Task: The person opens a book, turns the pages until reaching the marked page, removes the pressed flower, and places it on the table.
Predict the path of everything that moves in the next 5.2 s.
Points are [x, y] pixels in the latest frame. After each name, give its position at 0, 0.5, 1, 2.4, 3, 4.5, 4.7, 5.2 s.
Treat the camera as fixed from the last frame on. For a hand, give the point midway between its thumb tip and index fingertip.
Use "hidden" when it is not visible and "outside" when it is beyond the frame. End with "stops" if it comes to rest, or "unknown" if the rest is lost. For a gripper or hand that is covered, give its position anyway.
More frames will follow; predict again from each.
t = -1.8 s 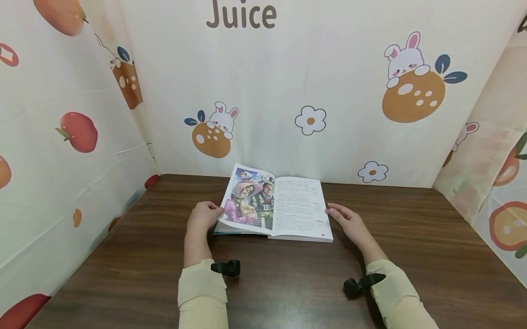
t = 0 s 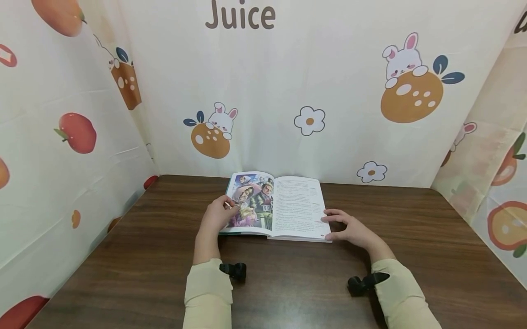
left hand: [234, 209] [240, 208] [285, 213] [306, 220] [286, 203] [224, 206] [220, 212] [218, 222]
right hand: [324, 230] [324, 229] [324, 227] [333, 208] stops

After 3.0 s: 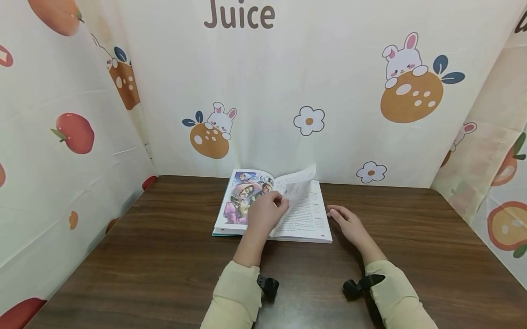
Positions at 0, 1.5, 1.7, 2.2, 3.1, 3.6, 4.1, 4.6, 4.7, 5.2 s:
left hand: [285, 204] [223, 206] [220, 213] [217, 223] [219, 229] [226, 213] [268, 214] stops

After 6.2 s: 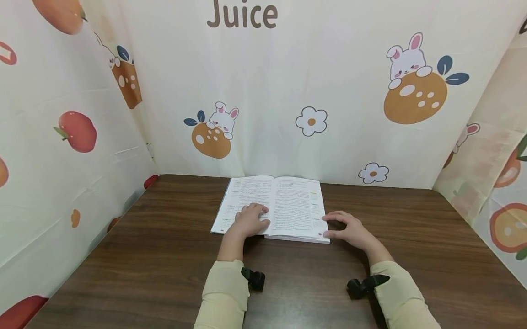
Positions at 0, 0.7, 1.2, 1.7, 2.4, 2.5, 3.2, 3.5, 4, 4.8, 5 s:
left hand: [269, 218] [278, 213] [308, 226] [306, 228] [305, 214] [304, 210] [280, 196] [273, 194] [247, 191] [227, 204] [224, 208]
right hand: [325, 228] [325, 223] [324, 219] [325, 218] [331, 209] stops

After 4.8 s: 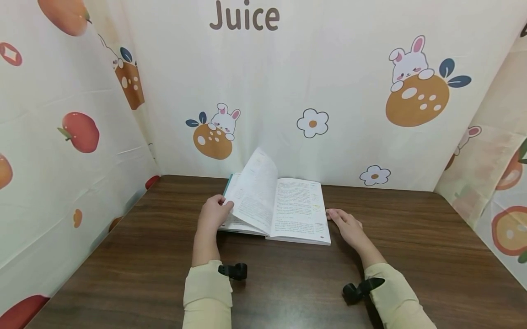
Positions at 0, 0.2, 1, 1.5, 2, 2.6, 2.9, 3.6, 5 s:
left hand: [228, 205] [225, 209] [221, 223] [220, 228] [220, 231] [220, 232] [221, 228] [230, 217] [307, 228]
right hand: [331, 212] [330, 212] [330, 212] [325, 221] [325, 221] [326, 221] [325, 222] [323, 229] [322, 228]

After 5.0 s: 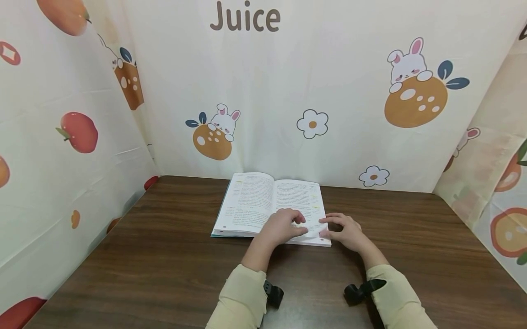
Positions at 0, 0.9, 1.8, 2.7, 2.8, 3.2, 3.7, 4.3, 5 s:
left hand: [307, 229] [307, 228] [294, 206] [246, 193] [242, 194] [232, 201] [220, 216] [218, 225] [219, 229]
right hand: [322, 229] [326, 215] [336, 206] [334, 210] [334, 210] [334, 211] [334, 210] [334, 210] [329, 215]

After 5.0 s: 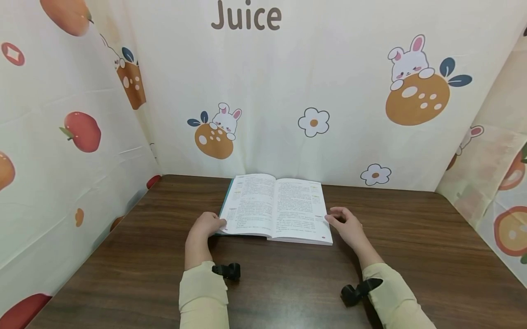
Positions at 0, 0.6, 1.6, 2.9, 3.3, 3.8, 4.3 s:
left hand: [221, 228] [221, 229] [221, 227] [247, 190] [269, 194] [273, 200] [283, 208]

